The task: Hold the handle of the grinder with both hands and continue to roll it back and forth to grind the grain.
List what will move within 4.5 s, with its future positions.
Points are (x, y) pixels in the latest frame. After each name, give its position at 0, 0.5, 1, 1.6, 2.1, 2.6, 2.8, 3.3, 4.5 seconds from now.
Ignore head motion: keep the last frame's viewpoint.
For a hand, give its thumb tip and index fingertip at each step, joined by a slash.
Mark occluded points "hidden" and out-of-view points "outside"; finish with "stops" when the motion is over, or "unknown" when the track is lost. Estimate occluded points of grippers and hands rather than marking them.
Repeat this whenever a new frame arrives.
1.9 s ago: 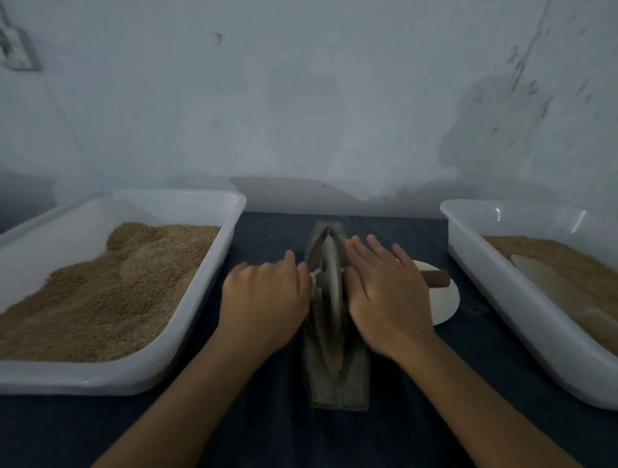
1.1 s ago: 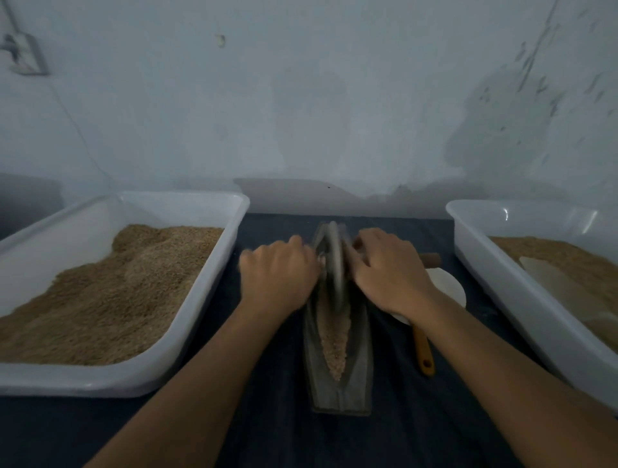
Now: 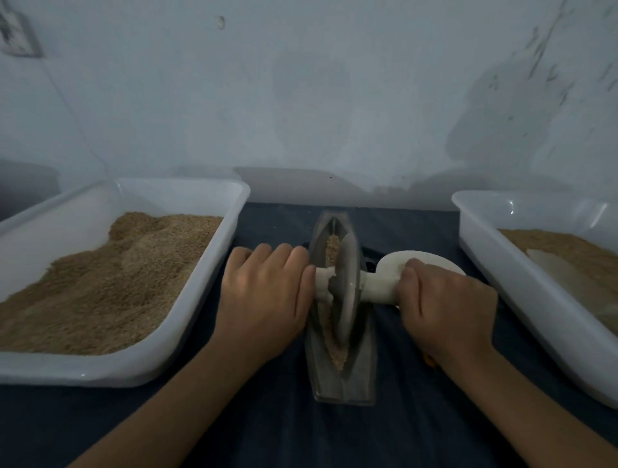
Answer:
metal grinding wheel with taped wooden handle: (348, 285) (332, 233) (340, 276) (335, 236) (334, 277) (335, 238) (338, 241) (334, 273) (336, 262)
left hand: (301, 258)/(293, 280) (300, 219)/(289, 231) (303, 248)/(293, 273) (299, 217)/(290, 229) (292, 259)/(289, 276) (298, 224)/(292, 230) (300, 223)/(293, 232) (284, 250)/(283, 276) (290, 243)/(289, 259)
right hand: (416, 265)/(421, 300) (370, 214)/(383, 229) (406, 261)/(410, 292) (398, 238)/(388, 235) (401, 250)/(411, 291) (385, 231)/(389, 239) (387, 230)/(389, 243) (400, 247)/(410, 286) (396, 234)/(407, 270)

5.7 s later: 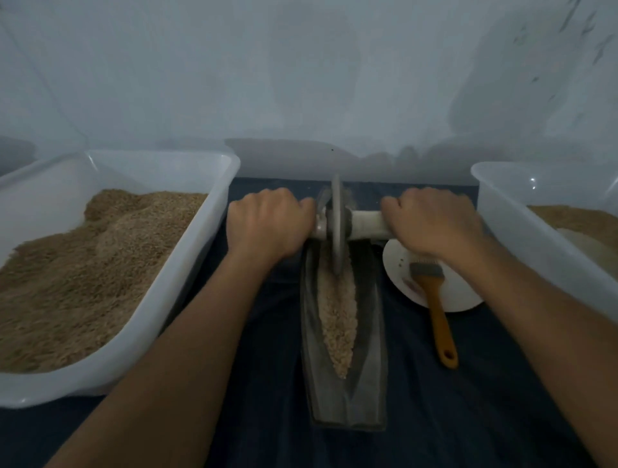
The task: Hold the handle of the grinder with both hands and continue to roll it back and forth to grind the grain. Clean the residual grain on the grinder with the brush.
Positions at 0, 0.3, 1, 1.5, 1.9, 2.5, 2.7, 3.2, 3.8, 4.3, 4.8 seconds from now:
metal grinding wheel with taped wooden handle: (338, 224) (335, 231) (339, 244) (341, 259) (342, 266) (336, 239) (339, 264) (337, 238) (337, 268) (341, 234) (334, 243)
left hand: (287, 195)/(283, 214) (291, 206)/(280, 227) (274, 238)/(277, 251) (285, 239)/(284, 262) (291, 236)/(288, 267) (288, 221)/(287, 240) (290, 238)/(285, 263) (280, 224)/(279, 240) (280, 245)/(279, 273) (283, 216)/(285, 235) (288, 229)/(284, 252)
right hand: (396, 192)/(409, 222) (395, 201)/(411, 228) (409, 213)/(422, 254) (419, 235)/(425, 271) (426, 240)/(429, 275) (400, 205)/(416, 242) (424, 235)/(428, 273) (401, 208)/(418, 247) (415, 235)/(423, 269) (397, 207)/(414, 233) (401, 207)/(412, 231)

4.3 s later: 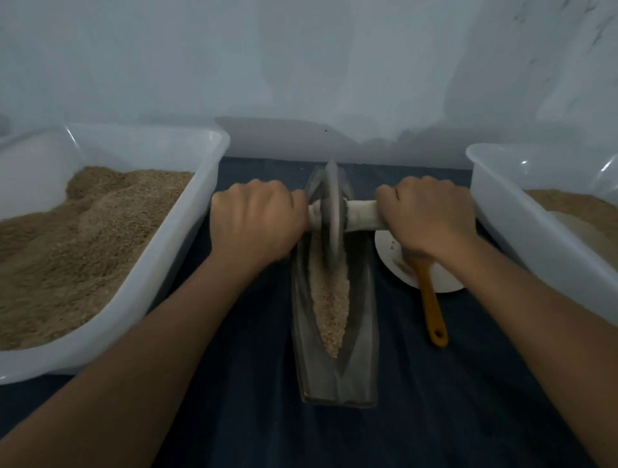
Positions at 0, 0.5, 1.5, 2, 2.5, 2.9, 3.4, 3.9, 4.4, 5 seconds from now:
metal grinding wheel with taped wooden handle: (333, 214) (326, 223) (283, 186) (263, 178) (267, 176) (268, 177) (278, 183) (281, 184) stops
orange-handled brush: (427, 287) (427, 287) (445, 213) (353, 165) (369, 187) (342, 213) (387, 243) (364, 226) (368, 237) (368, 234)
left hand: (274, 195)/(276, 215) (280, 208)/(276, 232) (248, 183)/(261, 220) (236, 187)/(266, 209) (218, 191)/(256, 198) (238, 182)/(272, 201) (245, 183)/(270, 218) (253, 186)/(272, 218) (250, 188)/(272, 220) (251, 186)/(274, 224)
right hand: (391, 186)/(407, 214) (395, 186)/(406, 211) (448, 213)/(439, 211) (359, 153)/(363, 160) (387, 142)/(393, 170) (345, 179)/(351, 202) (399, 179)/(403, 209) (380, 174)/(382, 207) (378, 183)/(382, 218) (385, 185)/(388, 216)

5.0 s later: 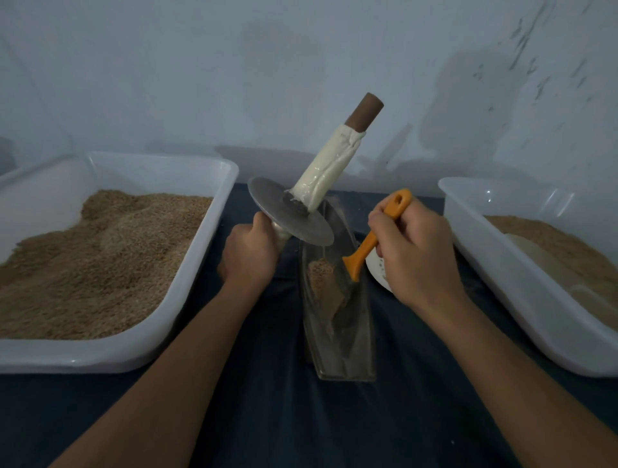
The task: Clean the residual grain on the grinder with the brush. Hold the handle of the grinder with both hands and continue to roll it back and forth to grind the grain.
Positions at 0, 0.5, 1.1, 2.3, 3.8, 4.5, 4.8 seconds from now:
metal grinding wheel with taped wooden handle: (291, 210) (287, 209) (284, 207) (295, 214) (322, 226) (330, 264) (329, 225)
orange-handled brush: (364, 250) (356, 226) (353, 233) (419, 212) (420, 277) stops
left hand: (265, 210)/(281, 243) (262, 209)/(279, 239) (257, 209)/(274, 235) (260, 205)/(263, 242) (284, 215)/(280, 221) (283, 252)/(280, 271) (292, 203)/(284, 218)
right hand: (377, 211)/(380, 235) (369, 201)/(368, 217) (365, 203)/(363, 223) (437, 205)/(426, 200) (352, 207)/(364, 224) (383, 230)/(391, 265) (361, 198)/(375, 224)

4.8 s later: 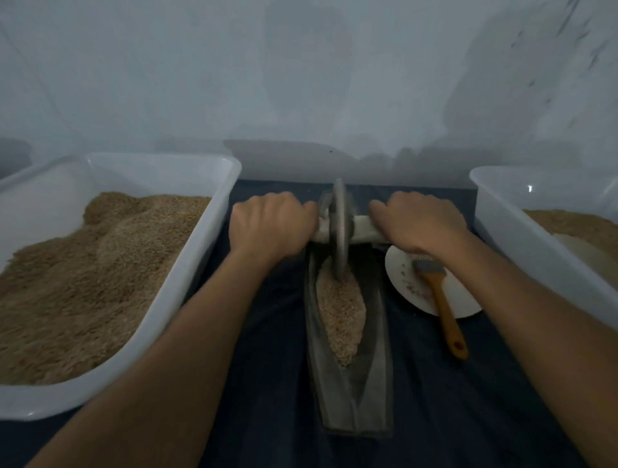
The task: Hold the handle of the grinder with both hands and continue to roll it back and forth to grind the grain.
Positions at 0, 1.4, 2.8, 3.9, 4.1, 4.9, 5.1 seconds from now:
metal grinding wheel with taped wooden handle: (341, 228) (344, 285) (337, 243) (341, 231) (340, 241) (347, 267) (347, 231)
left hand: (297, 204)/(290, 221) (288, 253)/(285, 283) (289, 231)/(285, 244) (299, 199)/(287, 226) (293, 218)/(286, 235) (294, 239)/(290, 265) (304, 201)/(294, 224)
right hand: (377, 196)/(394, 225) (414, 259)/(420, 291) (387, 212)/(404, 247) (384, 200)/(395, 228) (387, 209)/(401, 242) (404, 240)/(413, 275) (391, 213)/(402, 231)

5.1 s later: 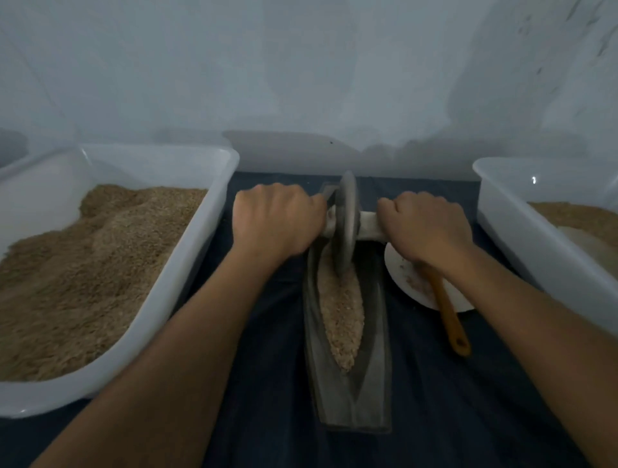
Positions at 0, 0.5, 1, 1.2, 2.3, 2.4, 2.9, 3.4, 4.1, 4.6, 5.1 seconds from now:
metal grinding wheel with taped wooden handle: (348, 223) (343, 261) (341, 256) (338, 228) (337, 219) (334, 227) (348, 266) (334, 230) (339, 235) (345, 254) (341, 232)
left hand: (304, 192)/(293, 217) (295, 236)/(290, 263) (293, 232)/(289, 240) (297, 202)/(286, 213) (299, 188)/(284, 213) (294, 204)/(283, 222) (295, 230)/(288, 264) (291, 207)/(284, 221) (287, 221)/(283, 235) (286, 239)/(285, 261) (300, 202)/(293, 211)
right hand: (392, 205)/(403, 223) (402, 237)/(414, 272) (396, 229)/(401, 249) (380, 207)/(390, 227) (381, 188)/(395, 219) (382, 192)/(401, 226) (411, 242)/(418, 278) (386, 196)/(406, 232) (394, 207)/(411, 245) (401, 227)/(412, 265) (397, 204)/(399, 243)

